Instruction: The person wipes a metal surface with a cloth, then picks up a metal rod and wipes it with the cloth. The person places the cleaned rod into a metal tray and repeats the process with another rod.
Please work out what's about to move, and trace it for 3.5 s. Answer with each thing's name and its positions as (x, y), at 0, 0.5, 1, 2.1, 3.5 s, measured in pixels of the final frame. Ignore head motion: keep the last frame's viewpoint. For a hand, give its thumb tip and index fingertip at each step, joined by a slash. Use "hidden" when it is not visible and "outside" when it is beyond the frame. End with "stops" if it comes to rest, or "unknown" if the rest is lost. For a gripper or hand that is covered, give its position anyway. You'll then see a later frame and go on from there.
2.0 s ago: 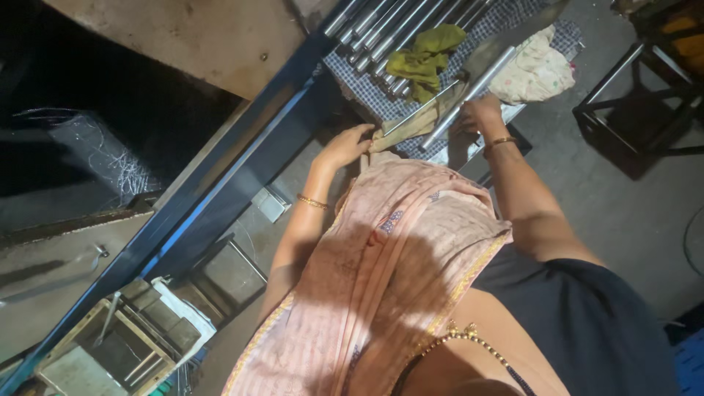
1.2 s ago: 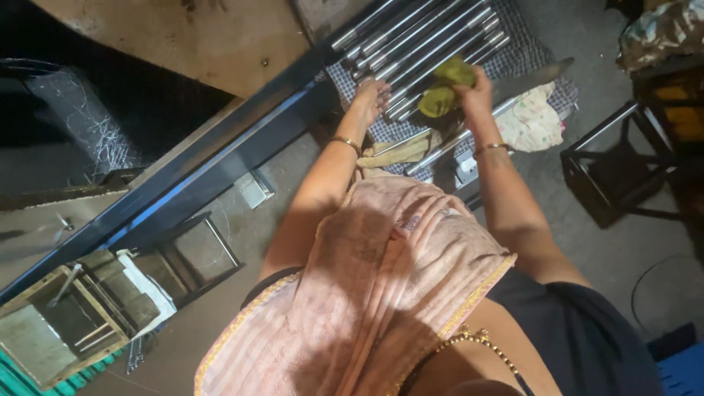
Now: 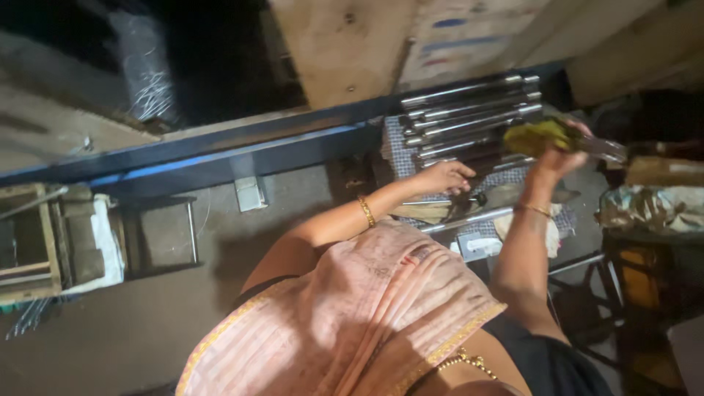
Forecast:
green cloth: (539, 136) (447, 148) (211, 213) outside outside
steel rod with machined ends: (563, 139) (455, 148) (195, 217) outside outside
sliding machine door with handle: (49, 126) (49, 126) (49, 126) outside outside
left hand: (470, 183)/(478, 173) (320, 203)/(328, 196) (160, 279)/(170, 264) outside outside
right hand: (574, 120)/(584, 113) (460, 155)/(481, 133) (193, 229)/(205, 198) outside outside

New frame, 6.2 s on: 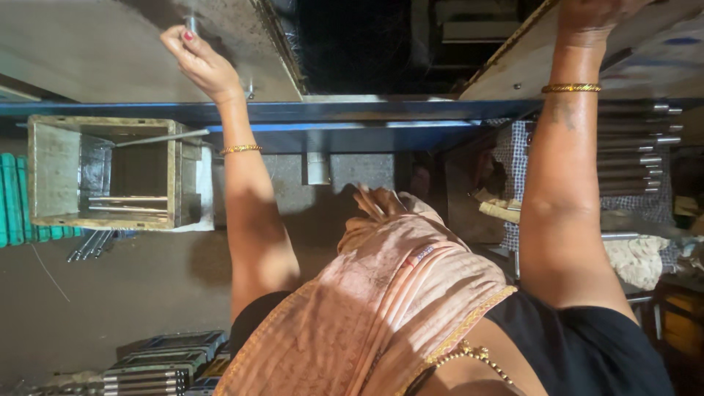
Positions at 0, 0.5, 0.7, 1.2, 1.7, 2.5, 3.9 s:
left hand: (181, 26)/(185, 26) (179, 27)/(182, 26) (178, 27)/(183, 26) (190, 19)/(196, 20) (215, 14)/(221, 16) (214, 15)/(220, 18) (219, 14)/(226, 17)

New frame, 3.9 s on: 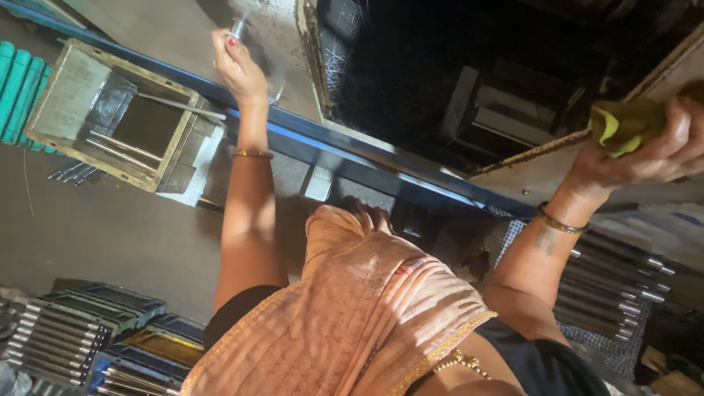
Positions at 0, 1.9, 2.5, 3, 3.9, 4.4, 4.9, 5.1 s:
green cloth: (625, 125) hidden (654, 193) (654, 188) (549, 254) (503, 282) (435, 358) (429, 370)
sliding machine door with handle: (198, 42) (218, 34) (264, 52) (330, 51) (358, 101) (229, 242) stops
left hand: (230, 34)/(238, 38) (253, 59)/(268, 62) (325, 97)/(333, 95) (413, 135)/(415, 130) (468, 152)/(469, 138) (406, 236)/(411, 215) (402, 388)/(405, 349) (398, 381)/(393, 357)

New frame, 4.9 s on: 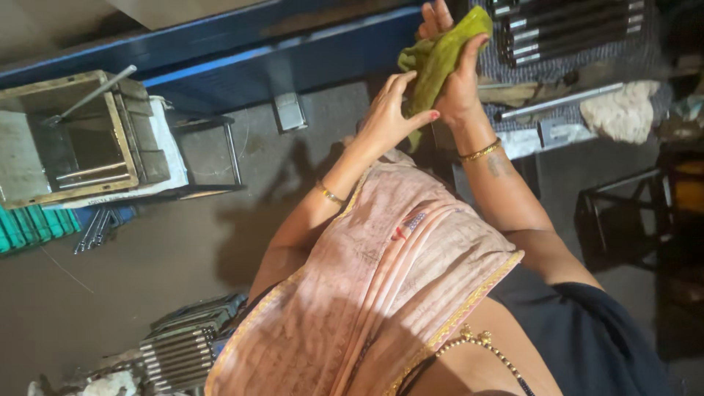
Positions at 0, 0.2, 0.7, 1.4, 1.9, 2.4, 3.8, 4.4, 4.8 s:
green cloth: (440, 61) (444, 84) (440, 67) (456, 39) (487, 30) (526, 26) outside outside outside
shiny hollow steel rod: (561, 101) (561, 101) (561, 101) (571, 88) (569, 95) (607, 48) (560, 8) outside outside
left hand: (429, 110)/(413, 78) (426, 116)/(411, 102) (400, 61)/(400, 54) (467, 44)/(461, 29) (501, 31)/(499, 17) (547, 11)/(547, 1) outside outside outside
right hand: (488, 36)/(441, 2) (476, 64)/(441, 42) (455, 74)/(459, 67) (515, 82)/(533, 84) (525, 95)/(533, 96) (571, 113)/(584, 96) (608, 89)/(593, 51) (619, 50)/outside (697, 2)/outside

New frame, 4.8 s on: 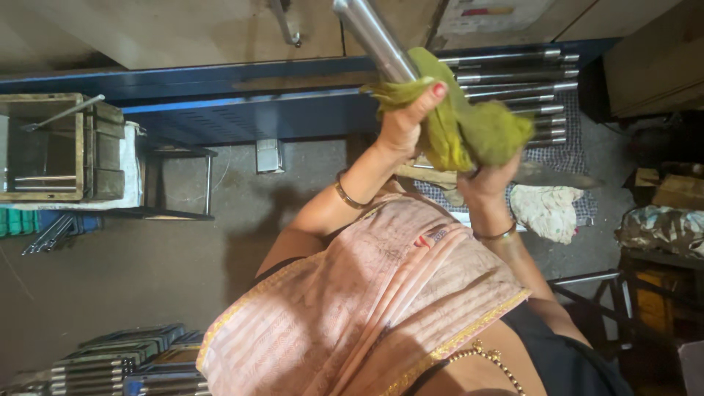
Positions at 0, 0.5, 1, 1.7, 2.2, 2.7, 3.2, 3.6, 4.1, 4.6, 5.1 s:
green cloth: (456, 116) (446, 124) (431, 111) (451, 137) (450, 132) (443, 152) (453, 187) (437, 141) (470, 180) (415, 144) (459, 183)
shiny hollow steel rod: (412, 86) (402, 96) (431, 81) (409, 80) (382, 97) (368, 96) (375, 117) (363, 96) (370, 107) (362, 103) (353, 99)
left hand: (440, 87)/(441, 82) (461, 132)/(469, 114) (454, 114)/(454, 87) (438, 163)/(447, 138) (349, 42)/(358, 50) (330, 44)/(339, 65) (358, 88)/(362, 99) (315, 32)/(327, 59) (310, 46)/(316, 77) (367, 83)/(366, 86) (304, 57)/(301, 71)
right hand: (499, 144)/(500, 105) (559, 157)/(526, 79) (511, 137)/(459, 105) (469, 163)/(474, 125) (452, 151)/(455, 137) (425, 176)/(456, 133) (429, 196)/(403, 160) (418, 147)/(439, 120) (460, 156)/(429, 164) (389, 165)/(401, 125) (430, 181)/(432, 165)

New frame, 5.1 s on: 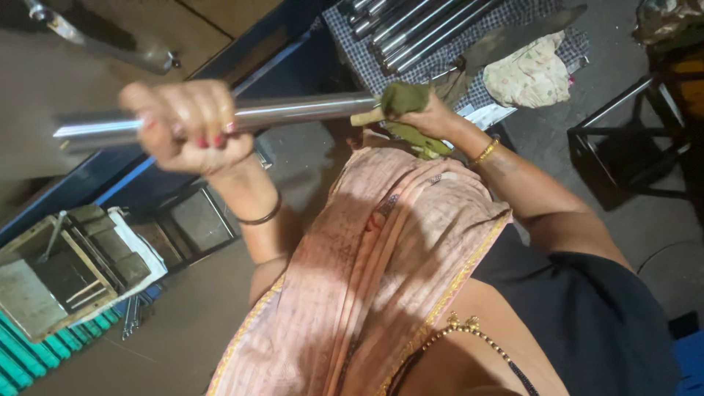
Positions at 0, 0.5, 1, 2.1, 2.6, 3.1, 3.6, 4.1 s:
green cloth: (411, 113) (463, 36) outside stops
shiny hollow steel rod: (236, 118) (278, 91) (332, 49) (397, 18) outside outside outside outside
cloth-wrapped cleaning stick: (473, 61) (473, 61) (501, 51) outside (444, 40) (459, 24) outside (465, 46)
white patterned rag: (528, 75) (528, 75) (528, 75) (528, 75) (528, 75) (528, 75) (546, 41) outside
left hand: (151, 115)/(165, 126) (240, 69)/(240, 81) (321, 19)/(309, 40) (447, 4)/(439, 7) outside outside outside outside
right hand: (390, 118)/(385, 100) (455, 19)/(462, 11) (515, 12)/(526, 21) (509, 22)/(515, 11) (432, 70)/(445, 55) (450, 47)/(459, 1) (548, 53)/(568, 36) (436, 15)/outside

